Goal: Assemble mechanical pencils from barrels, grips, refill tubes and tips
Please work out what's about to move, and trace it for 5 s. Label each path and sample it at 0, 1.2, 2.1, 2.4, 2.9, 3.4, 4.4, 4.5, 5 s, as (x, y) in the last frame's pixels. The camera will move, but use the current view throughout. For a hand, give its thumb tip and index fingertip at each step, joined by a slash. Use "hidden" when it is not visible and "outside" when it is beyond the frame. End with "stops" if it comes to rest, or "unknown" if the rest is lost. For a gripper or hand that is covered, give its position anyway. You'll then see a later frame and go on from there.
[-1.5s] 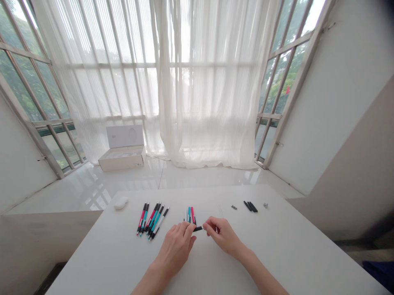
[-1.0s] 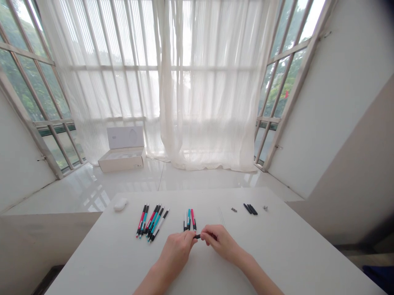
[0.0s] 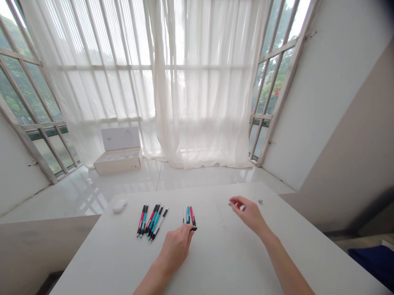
black pencil grip: (194, 229) (194, 229) (191, 232) (193, 230) (195, 229) (195, 230) (216, 208) (231, 202) (242, 201)
small metal pencil tip: (230, 203) (262, 202) hidden hidden hidden hidden hidden hidden hidden
right hand: (233, 206)/(230, 204) (265, 204)/(264, 205) (195, 228)/(198, 236) (197, 232)/(197, 230) (199, 228)/(198, 227) (199, 226)/(199, 229) (221, 210)/(221, 208) (234, 204)/(235, 204) (244, 205)/(245, 207)

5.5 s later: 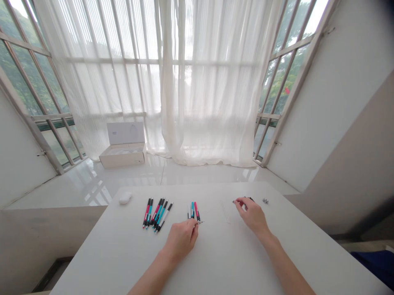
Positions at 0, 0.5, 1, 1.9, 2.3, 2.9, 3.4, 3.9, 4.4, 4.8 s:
pink pencil barrel: (198, 223) (198, 227) (198, 224) (199, 225) (199, 227) (193, 220) (197, 217) (195, 217) (204, 223) (206, 223)
thin translucent refill tube: (201, 222) (202, 222) (202, 222) (207, 222) (211, 216) (228, 208) (224, 213) (223, 214) hidden hidden
small metal spring: hidden (202, 226) (234, 203) (236, 202) hidden hidden hidden hidden hidden hidden
left hand: (196, 227)/(198, 230) (198, 229)/(198, 235) (196, 228)/(198, 231) (198, 227)/(196, 234) (200, 231)/(199, 236) (193, 223)/(195, 214) (194, 223)/(199, 214) (195, 223)/(198, 218) (200, 229)/(200, 230) (200, 231)/(197, 237)
right hand: (236, 202)/(236, 204) (204, 228)/(203, 232) (237, 205)/(235, 208) (212, 220)/(214, 224) (208, 218)/(207, 221) (228, 208)/(228, 212) (224, 210)/(225, 211) (222, 208)/(221, 210) (209, 217)/(209, 220) (210, 213)/(211, 218)

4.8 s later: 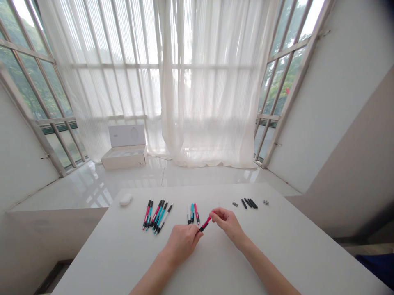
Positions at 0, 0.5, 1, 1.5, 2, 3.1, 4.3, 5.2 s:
pink pencil barrel: (205, 225) (184, 212) (189, 216) (186, 214) stops
white pencil with black grip: (165, 218) (165, 218) (165, 218) (165, 218) (178, 213) (200, 235) (201, 232) (180, 230)
small metal pencil tip: hidden hidden hidden hidden hidden (205, 226) (206, 224) (272, 211)
left hand: (199, 232)/(197, 239) (182, 219)/(180, 227) (188, 226)/(185, 234) (177, 216)/(176, 220) (170, 215)/(169, 218) (197, 229)/(197, 232) (195, 229)/(197, 230) (188, 222)/(192, 220)
right hand: (209, 214)/(211, 219) (214, 211)/(215, 217) (214, 213)/(215, 219) (214, 213)/(215, 219) (213, 213)/(214, 220) (204, 221)/(210, 234) (207, 225)/(204, 226) (275, 216)/(271, 213)

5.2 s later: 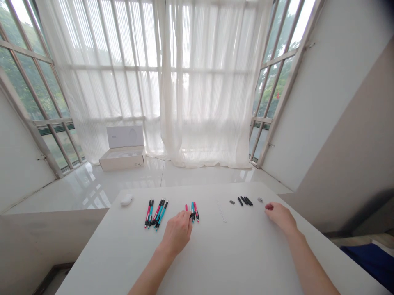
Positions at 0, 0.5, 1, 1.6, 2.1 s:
white pencil with black grip: (191, 216) (191, 216) (194, 217) (199, 223) (198, 224)
left hand: (189, 220)/(192, 218) (189, 220)/(192, 218) (192, 219)/(193, 224) (198, 227)/(200, 226) (198, 229)/(200, 225)
right hand: (269, 212)/(266, 210) (263, 204)/(264, 205) (246, 197)/(246, 201) (202, 224)/(203, 225) (202, 223)/(201, 225)

